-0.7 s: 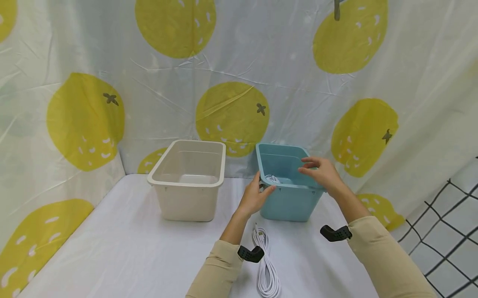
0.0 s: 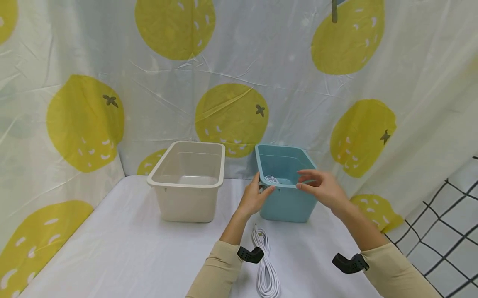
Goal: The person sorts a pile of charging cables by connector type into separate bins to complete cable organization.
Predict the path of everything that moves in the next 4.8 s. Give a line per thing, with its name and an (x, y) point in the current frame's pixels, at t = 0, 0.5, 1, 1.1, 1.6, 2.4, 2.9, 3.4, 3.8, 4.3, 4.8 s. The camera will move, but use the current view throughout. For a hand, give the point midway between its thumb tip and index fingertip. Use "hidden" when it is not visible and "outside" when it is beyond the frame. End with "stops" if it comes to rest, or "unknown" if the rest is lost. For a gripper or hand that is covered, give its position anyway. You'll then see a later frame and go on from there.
coiled white charging cable: (265, 262) (265, 262) (265, 262) (265, 262) (265, 262) (271, 257) (275, 248) (284, 238) (299, 225) (308, 187) (303, 169)
right hand: (302, 180) (300, 201) (289, 226) (286, 233) (273, 254) (277, 262) (286, 253) (292, 241) (309, 227) (319, 190) (315, 170)

